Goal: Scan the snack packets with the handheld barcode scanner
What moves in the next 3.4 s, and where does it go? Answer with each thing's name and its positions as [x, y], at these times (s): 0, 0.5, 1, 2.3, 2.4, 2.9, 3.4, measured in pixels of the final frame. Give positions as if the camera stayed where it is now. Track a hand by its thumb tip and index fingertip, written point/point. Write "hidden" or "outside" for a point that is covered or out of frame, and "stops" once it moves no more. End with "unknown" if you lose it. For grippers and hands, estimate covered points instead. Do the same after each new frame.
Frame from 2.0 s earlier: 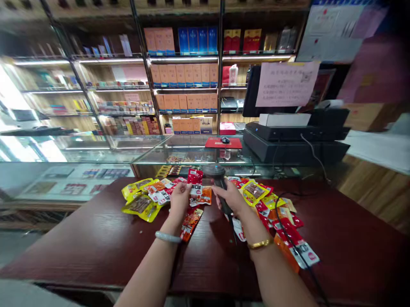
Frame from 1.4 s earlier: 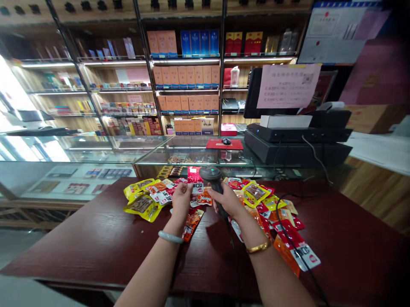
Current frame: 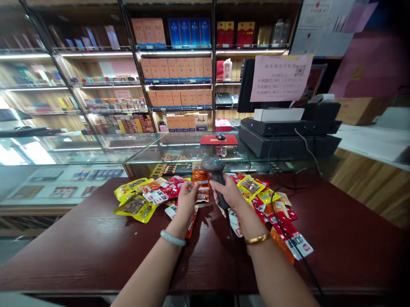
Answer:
handheld barcode scanner: [217, 173] [213, 175] [209, 179] [278, 197] [279, 196] [238, 197] [216, 217]
orange snack packet: [201, 181] [193, 176] [186, 182] [190, 201] stops
small yellow snack packet: [251, 186] [251, 186] [251, 186] [255, 178] [254, 177] [213, 189] [169, 196]
left hand: [201, 183]/[194, 187] [195, 181]/[187, 187] [180, 184]/[176, 187] [250, 186]/[243, 182] [250, 186]/[241, 181] [218, 196]/[210, 191] [185, 205]/[175, 191]
right hand: [208, 181]/[211, 178] [205, 184]/[207, 180] [201, 189]/[205, 186] [267, 198]/[270, 202] [268, 198]/[272, 203] [229, 207]/[231, 205] [207, 235]/[211, 224]

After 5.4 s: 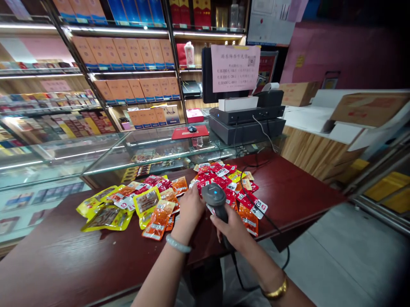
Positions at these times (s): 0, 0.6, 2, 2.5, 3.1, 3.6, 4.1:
handheld barcode scanner: [216, 202] [227, 200] hidden [223, 203] [220, 201] [204, 201] hidden
red and white snack packet: [202, 187] [203, 189] [142, 217] [150, 218] [150, 218] [150, 218] hidden
red and white snack packet: hidden hidden hidden [205, 177] [198, 191] [187, 195] [156, 194]
left hand: [202, 196]/[199, 186] [205, 192]/[194, 188] [169, 193]/[163, 188] [208, 186]/[208, 185] [202, 195]/[195, 196] [192, 199]/[186, 201] [161, 197]/[149, 193]
right hand: [209, 216]/[213, 212] [220, 212]/[223, 209] unknown

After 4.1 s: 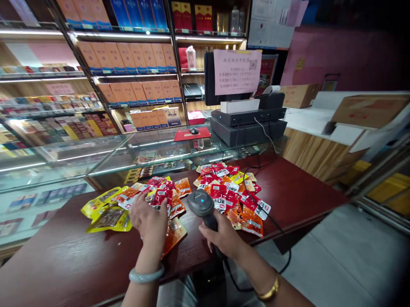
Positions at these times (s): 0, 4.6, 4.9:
left hand: [165, 198]/[153, 193] [199, 186]/[200, 186] [206, 192]/[205, 187]

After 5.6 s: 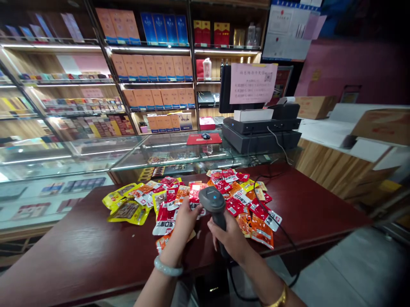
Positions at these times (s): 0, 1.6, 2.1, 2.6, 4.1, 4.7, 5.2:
handheld barcode scanner: [214, 206] [227, 201] [237, 200] [237, 201] [226, 207] [216, 212] [226, 211]
red and white snack packet: [195, 193] [175, 196] stops
red and white snack packet: hidden hidden hidden [226, 212] [204, 202] [196, 199] [201, 197]
left hand: [200, 204]/[195, 203] [214, 177]/[207, 170] [227, 183]/[223, 180] [233, 185]/[232, 183] [205, 211]/[204, 207] [199, 206]/[196, 203] [203, 188]/[197, 178]
right hand: [206, 221]/[212, 221] [219, 214]/[225, 216] [229, 211]/[233, 213] [230, 213]/[232, 215] [219, 221]/[222, 224] [207, 229]/[213, 230] [219, 228]/[224, 229]

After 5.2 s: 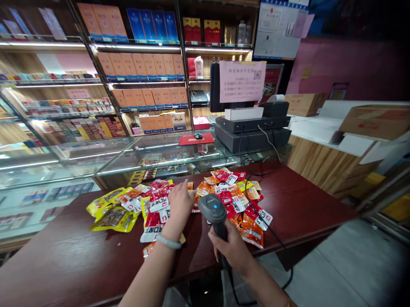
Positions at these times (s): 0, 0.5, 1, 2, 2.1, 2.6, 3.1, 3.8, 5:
handheld barcode scanner: [215, 214] [230, 211] [214, 216] [199, 225] [201, 224] [234, 206] [233, 206] [223, 208] [203, 218]
red and white snack packet: [190, 200] [174, 210] [174, 210] [174, 210] [174, 210] [174, 210] [174, 210] hidden hidden
orange snack packet: [204, 188] [206, 190] [182, 192] [156, 195] [159, 200] [166, 207] stops
red and white snack packet: hidden hidden hidden [221, 212] [221, 212] [221, 211] [216, 209] [193, 197] [153, 198]
left hand: [194, 190]/[188, 180] [206, 188]/[200, 187] [180, 193]/[176, 196] [146, 195]/[139, 196] [147, 194]/[134, 193] [219, 228]/[218, 205] [199, 216]/[210, 207] [192, 204]/[188, 209] [159, 200]/[146, 194]
right hand: [207, 232]/[213, 232] [222, 225]/[226, 229] [207, 233]/[212, 235] [191, 248]/[197, 241] [193, 246]/[199, 240] [226, 219]/[229, 221] [227, 220]/[230, 222] [216, 224]/[219, 226] [197, 236]/[202, 230]

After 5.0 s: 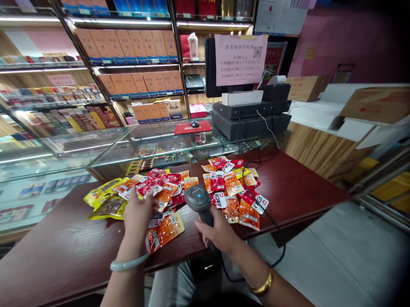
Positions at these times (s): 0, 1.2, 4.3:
handheld barcode scanner: [200, 205] [225, 191] [236, 191]
red and white snack packet: hidden [205, 206] [132, 218]
left hand: [155, 190]/[141, 184] [200, 187]/[197, 195] [208, 173]/[202, 177]
right hand: [194, 222]/[198, 216] [217, 205]/[221, 205] [228, 202]/[232, 204]

